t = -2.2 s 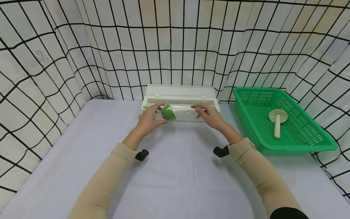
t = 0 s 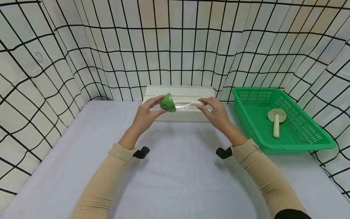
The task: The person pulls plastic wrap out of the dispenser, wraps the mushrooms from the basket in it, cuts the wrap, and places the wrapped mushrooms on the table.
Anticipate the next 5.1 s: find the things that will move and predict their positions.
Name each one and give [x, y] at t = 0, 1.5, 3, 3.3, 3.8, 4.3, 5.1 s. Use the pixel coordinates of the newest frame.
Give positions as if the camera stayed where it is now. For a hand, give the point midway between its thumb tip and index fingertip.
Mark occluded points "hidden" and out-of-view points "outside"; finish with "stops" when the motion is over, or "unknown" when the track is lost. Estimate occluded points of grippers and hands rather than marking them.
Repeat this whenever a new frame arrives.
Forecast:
right hand: [191, 105] [193, 103] [195, 101] [196, 101] [197, 103] [199, 103] [202, 104]

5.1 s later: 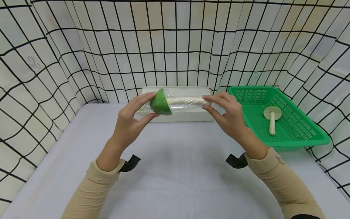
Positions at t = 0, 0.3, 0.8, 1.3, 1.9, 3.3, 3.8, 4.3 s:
green-capped mushroom with white stem: [177, 102] [177, 102] [178, 104] [178, 106] [178, 111] [180, 122] [181, 129] [182, 142]
clear plastic wrap sheet: [178, 105] [177, 106] [178, 107] [179, 108] [178, 112] [179, 120] [179, 127] [180, 136]
left hand: [150, 107] [149, 107] [150, 109] [149, 111] [148, 115] [149, 125] [152, 134] [156, 143]
right hand: [197, 104] [198, 103] [200, 105] [201, 106] [202, 113] [205, 124] [202, 131] [199, 143]

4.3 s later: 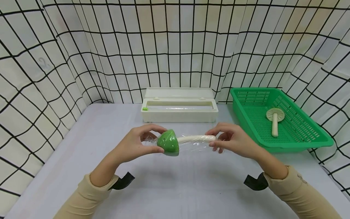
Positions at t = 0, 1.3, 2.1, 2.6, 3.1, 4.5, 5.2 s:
green-capped mushroom with white stem: [184, 141] [182, 151] [180, 148] [179, 146] [179, 142] [178, 134] [179, 132]
clear plastic wrap sheet: [182, 135] [181, 137] [180, 135] [179, 133] [179, 132] [179, 128] [178, 125]
left hand: [159, 142] [159, 145] [159, 143] [160, 145] [159, 141] [158, 130] [158, 127]
right hand: [201, 142] [193, 151] [193, 146] [192, 143] [191, 139] [191, 130] [192, 131]

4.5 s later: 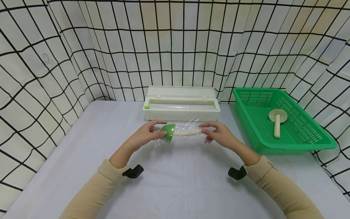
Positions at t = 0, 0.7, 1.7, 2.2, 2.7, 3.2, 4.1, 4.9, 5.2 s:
green-capped mushroom with white stem: [180, 133] [180, 131] [180, 131] [180, 131] [180, 128] [180, 126] [179, 122] stops
clear plastic wrap sheet: [180, 127] [180, 124] [180, 124] [180, 124] [180, 122] [181, 121] stops
left hand: [160, 128] [159, 126] [159, 124] [159, 124] [161, 125] [157, 122] [155, 118] stops
right hand: [193, 130] [194, 130] [189, 128] [190, 131] [191, 129] [191, 126] [190, 119] [190, 121] [189, 124]

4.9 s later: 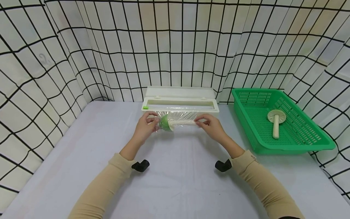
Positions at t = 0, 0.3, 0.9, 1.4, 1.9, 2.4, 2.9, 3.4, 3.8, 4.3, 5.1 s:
clear plastic wrap sheet: [179, 120] [179, 120] [179, 120] [179, 120] [179, 121] [179, 123] [178, 123] [178, 124] [162, 126] stops
left hand: [152, 117] [154, 118] [157, 122] [157, 121] [156, 121] [156, 123] [155, 123] [149, 117] [140, 104] [143, 106] [142, 106]
right hand: [189, 122] [188, 124] [189, 123] [188, 123] [187, 125] [188, 126] [189, 128] [189, 125] [179, 114] [161, 108] [142, 107]

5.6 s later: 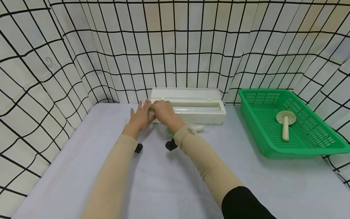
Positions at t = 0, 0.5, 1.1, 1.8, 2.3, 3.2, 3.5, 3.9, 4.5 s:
small green slide cutter: [151, 109] [153, 109] [158, 110] [171, 110] [184, 110] [206, 110] [209, 111] [218, 111] [222, 111]
right hand: [146, 109] [147, 110] [153, 110] [166, 110] [178, 111] [199, 111] [202, 111] [211, 111] [216, 110]

